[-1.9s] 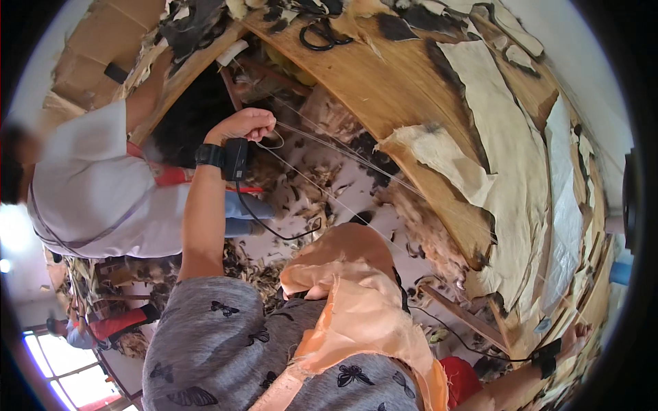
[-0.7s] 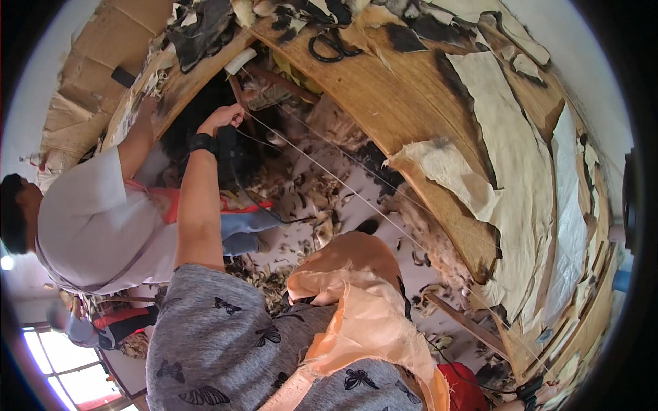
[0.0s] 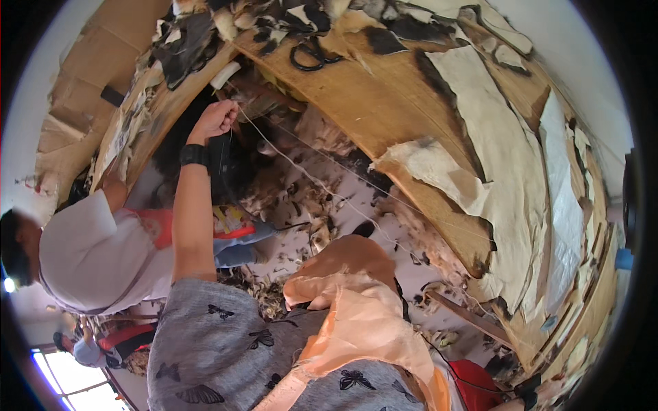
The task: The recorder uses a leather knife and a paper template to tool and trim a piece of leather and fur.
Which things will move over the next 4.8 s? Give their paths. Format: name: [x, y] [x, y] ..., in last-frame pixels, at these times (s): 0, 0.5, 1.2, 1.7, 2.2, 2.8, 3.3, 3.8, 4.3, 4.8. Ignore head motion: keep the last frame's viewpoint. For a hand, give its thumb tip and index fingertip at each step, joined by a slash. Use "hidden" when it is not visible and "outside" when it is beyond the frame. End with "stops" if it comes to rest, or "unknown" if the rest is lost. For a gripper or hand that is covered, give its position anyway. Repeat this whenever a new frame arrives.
white sewing thread with needle: [355, 209] [519, 219] [527, 257] [535, 348] [471, 379] [465, 387] [482, 343] [480, 334] [477, 339] [477, 323]
left hand: [234, 103]/[235, 112] [497, 170]/[484, 183] [525, 212]/[516, 223] [551, 254]/[552, 253] [498, 264]/[508, 260] [489, 260]/[494, 254] [499, 228]/[497, 228] [493, 218]/[491, 218] [485, 213]/[487, 211] [483, 195]/[482, 193]
right hand: [560, 370]/[571, 364] [542, 266]/[545, 250] [535, 291]/[529, 285] [526, 377]/[529, 371] outside outside [474, 370]/[473, 370] [468, 363]/[468, 364] [459, 358]/[460, 357] [463, 355]/[465, 354]

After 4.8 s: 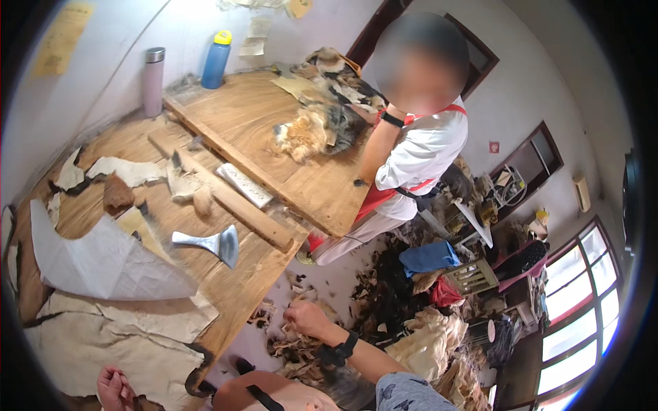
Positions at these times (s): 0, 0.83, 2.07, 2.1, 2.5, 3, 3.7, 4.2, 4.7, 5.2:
white sewing thread with needle: [242, 341] [202, 373] outside outside [194, 373] hidden hidden [36, 274] [51, 309] [60, 305]
right hand: [291, 322]/[289, 319] [265, 327]/[272, 325] [252, 308]/[260, 310] [249, 310]/[258, 312] [264, 322]/[277, 323] [256, 292]/[237, 279] [218, 263]/[211, 261] [63, 255]/[55, 252] [58, 309]/[58, 310] [84, 310]/[82, 312]

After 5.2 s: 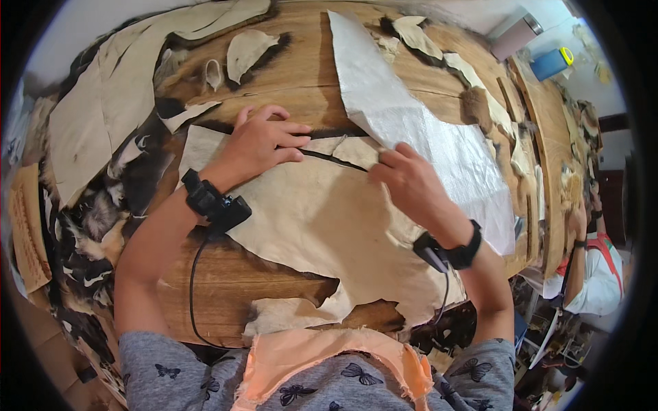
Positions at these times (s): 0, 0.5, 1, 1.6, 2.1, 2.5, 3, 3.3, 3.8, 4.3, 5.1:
white sewing thread with needle: [337, 146] [339, 145] [320, 138] [325, 135] [324, 135] [331, 132] [336, 129] [340, 138] [335, 130] [327, 141] [332, 137]
left hand: [298, 161]/[302, 141] [295, 159]/[301, 140] [282, 133]/[275, 128] [285, 141]/[280, 141] [273, 138]/[276, 123] [277, 156]/[283, 116] [313, 155]/[318, 143] [308, 153]/[313, 140] [309, 153]/[317, 139] [310, 159]/[325, 139] [313, 154]/[315, 145]
right hand: [387, 181]/[383, 181] [379, 167]/[372, 159] [332, 170]/[329, 152] [333, 169]/[331, 153] [333, 168]/[329, 152] [337, 164]/[334, 151] [343, 156]/[338, 147] [418, 141]/[415, 133] [338, 160]/[336, 150] [336, 159]/[329, 153] [332, 159]/[336, 151]

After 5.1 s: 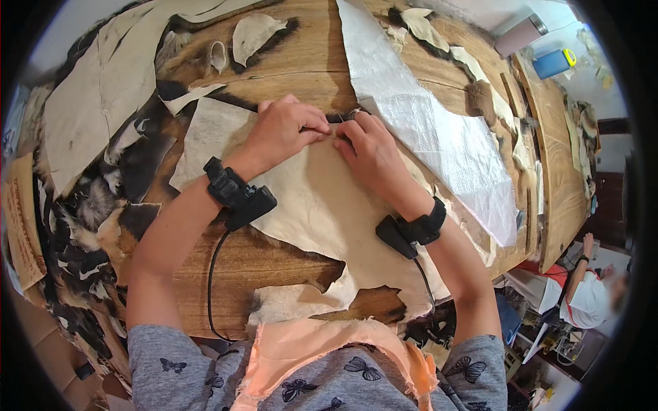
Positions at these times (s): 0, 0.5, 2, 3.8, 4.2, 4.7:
white sewing thread with needle: [340, 122] [332, 130] [338, 136] [350, 125] [348, 126] [377, 122]
right hand: [339, 145]/[344, 137] [339, 144]/[340, 137] [338, 141]/[348, 121] [550, 129]/[547, 116] [359, 131]/[364, 131] [544, 89]/[536, 82]

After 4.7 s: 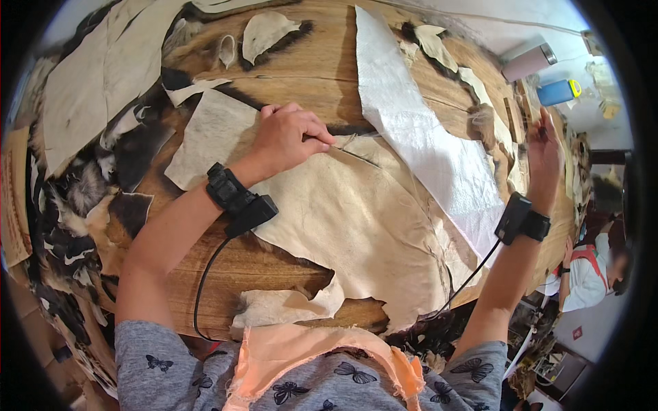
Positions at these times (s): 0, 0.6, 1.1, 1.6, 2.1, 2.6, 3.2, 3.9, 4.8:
white sewing thread with needle: [375, 135] [436, 189] [389, 194] [354, 171] [386, 199] [386, 203] [359, 171] [381, 173] [390, 185]
right hand: [544, 118]/[537, 110] [584, 268]/[585, 257] [530, 299]/[531, 292] [370, 160]/[379, 156] [515, 119]/[510, 123] [463, 162]/[465, 155] [380, 190]/[386, 182] [483, 232]/[488, 219] [473, 139]/[469, 130]

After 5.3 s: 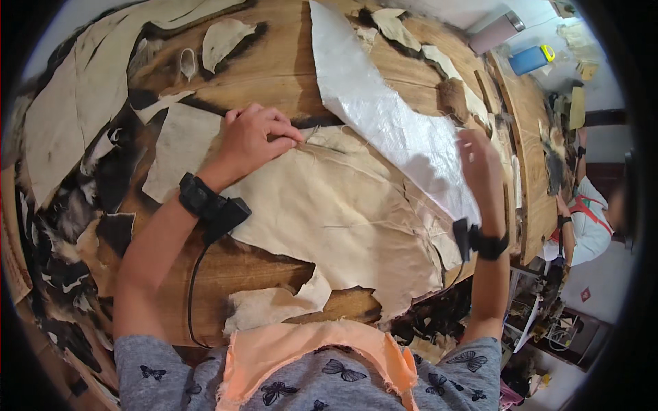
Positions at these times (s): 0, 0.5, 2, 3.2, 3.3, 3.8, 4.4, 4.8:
white sewing thread with needle: [365, 170] [340, 156] [337, 143] [319, 153] [320, 152] [313, 142] [295, 139] hidden
left hand: [292, 145]/[296, 140] [291, 144]/[294, 138] [278, 130]/[281, 123] [279, 127]/[281, 121] [278, 126]/[280, 122] [266, 129]/[270, 124] [247, 127]/[248, 124] [284, 135]/[280, 130]
right hand: [461, 147]/[462, 137] [370, 171]/[377, 167] [347, 191]/[352, 187] [345, 177]/[348, 171] [345, 177]/[347, 171] [326, 175]/[329, 170] [311, 174]/[310, 171] [341, 189]/[341, 187]

